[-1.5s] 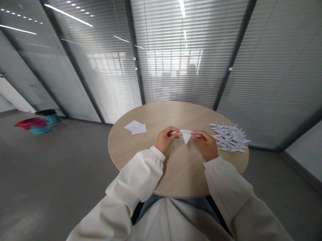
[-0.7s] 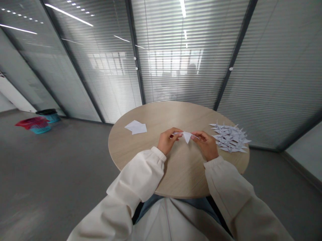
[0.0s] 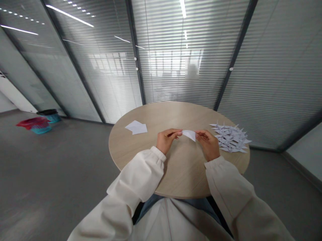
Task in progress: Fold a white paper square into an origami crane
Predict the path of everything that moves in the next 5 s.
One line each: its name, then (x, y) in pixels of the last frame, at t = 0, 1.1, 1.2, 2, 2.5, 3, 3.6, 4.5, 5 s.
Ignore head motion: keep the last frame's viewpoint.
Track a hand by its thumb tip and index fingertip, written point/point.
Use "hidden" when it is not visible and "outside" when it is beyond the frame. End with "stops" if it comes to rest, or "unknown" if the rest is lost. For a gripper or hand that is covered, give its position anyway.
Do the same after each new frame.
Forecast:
partly folded white origami paper: (190, 135) (189, 135) (189, 134) (190, 133) (188, 135) (186, 135) (185, 132) stops

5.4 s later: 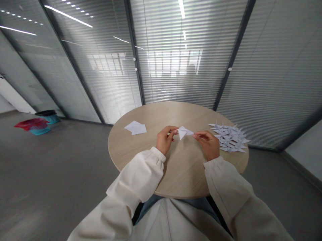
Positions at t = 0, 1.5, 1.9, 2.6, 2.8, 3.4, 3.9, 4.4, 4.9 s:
partly folded white origami paper: (184, 132) (186, 134) (187, 134) (187, 135) (188, 139) (186, 141) (184, 136) stops
left hand: (176, 131)/(179, 130) (179, 132)/(180, 131) (178, 130)/(178, 131) (185, 137)/(184, 134) (186, 138)/(183, 139) (184, 135)/(184, 140) (186, 139)/(185, 138) (187, 140)/(187, 139) (189, 144)/(188, 142)
right hand: (195, 135)/(195, 134) (194, 135)/(194, 134) (195, 134)/(195, 133) (192, 136)/(191, 136) (194, 135)/(191, 132) (193, 136)/(189, 134) (194, 136)/(190, 133) (191, 138)/(189, 137) (190, 139)/(188, 140)

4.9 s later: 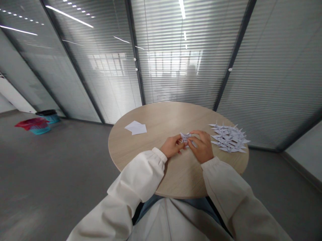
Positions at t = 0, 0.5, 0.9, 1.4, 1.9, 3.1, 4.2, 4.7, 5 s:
left hand: (188, 144)/(187, 143) (188, 146)/(188, 145) (189, 147)/(187, 147) (183, 142)/(187, 138) (179, 140)/(184, 132) (185, 140)/(181, 127) (182, 137)/(183, 130) (182, 137)/(184, 134) (182, 136)/(184, 135)
right hand: (190, 140)/(188, 140) (189, 140)/(187, 140) (187, 140)/(186, 141) (197, 135)/(196, 129) (191, 137)/(190, 133) (192, 138)/(195, 133) (191, 138)/(190, 134) (189, 139)/(189, 136) (188, 139)/(188, 137)

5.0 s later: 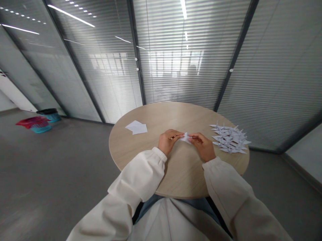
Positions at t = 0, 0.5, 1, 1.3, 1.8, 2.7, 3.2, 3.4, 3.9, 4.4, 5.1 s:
left hand: (183, 136)/(185, 135) (183, 136)/(184, 136) (185, 139)/(186, 139) (186, 139)/(186, 141) (189, 148)/(188, 141) (188, 147)/(186, 147) (186, 146)/(186, 150) (186, 145)/(185, 150) (187, 146)/(186, 146) (184, 140)/(186, 139) (186, 140)/(186, 141)
right hand: (189, 139)/(189, 137) (188, 140)/(188, 140) (189, 139)/(189, 140) (188, 141)/(189, 140) (188, 141)/(190, 140) (187, 142)/(187, 141) (187, 142)/(187, 142) (187, 142)/(187, 142) (190, 139)/(190, 141) (190, 139)/(189, 141) (188, 141)/(187, 144)

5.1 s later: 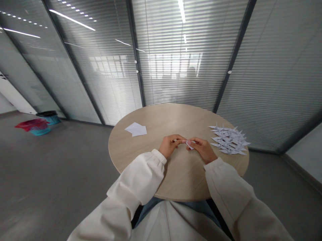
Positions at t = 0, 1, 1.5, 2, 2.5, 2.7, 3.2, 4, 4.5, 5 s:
left hand: (186, 141)/(187, 142) (186, 141)/(184, 145) (188, 144)/(189, 140) (186, 143)/(187, 142) (185, 141)/(185, 142) (184, 138)/(183, 142) (186, 142)/(183, 148) stops

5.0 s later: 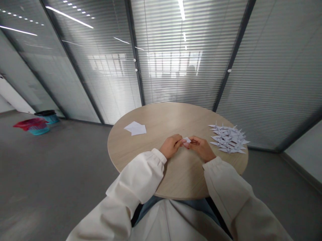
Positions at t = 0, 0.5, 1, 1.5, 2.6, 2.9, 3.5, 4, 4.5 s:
right hand: (186, 144)/(184, 143) (187, 142)/(186, 142) (188, 139)/(187, 143) (185, 143)/(185, 146) (185, 143)/(187, 148) (184, 145)/(185, 149) (183, 147)/(186, 153) (182, 150)/(187, 145) (183, 148)/(186, 146)

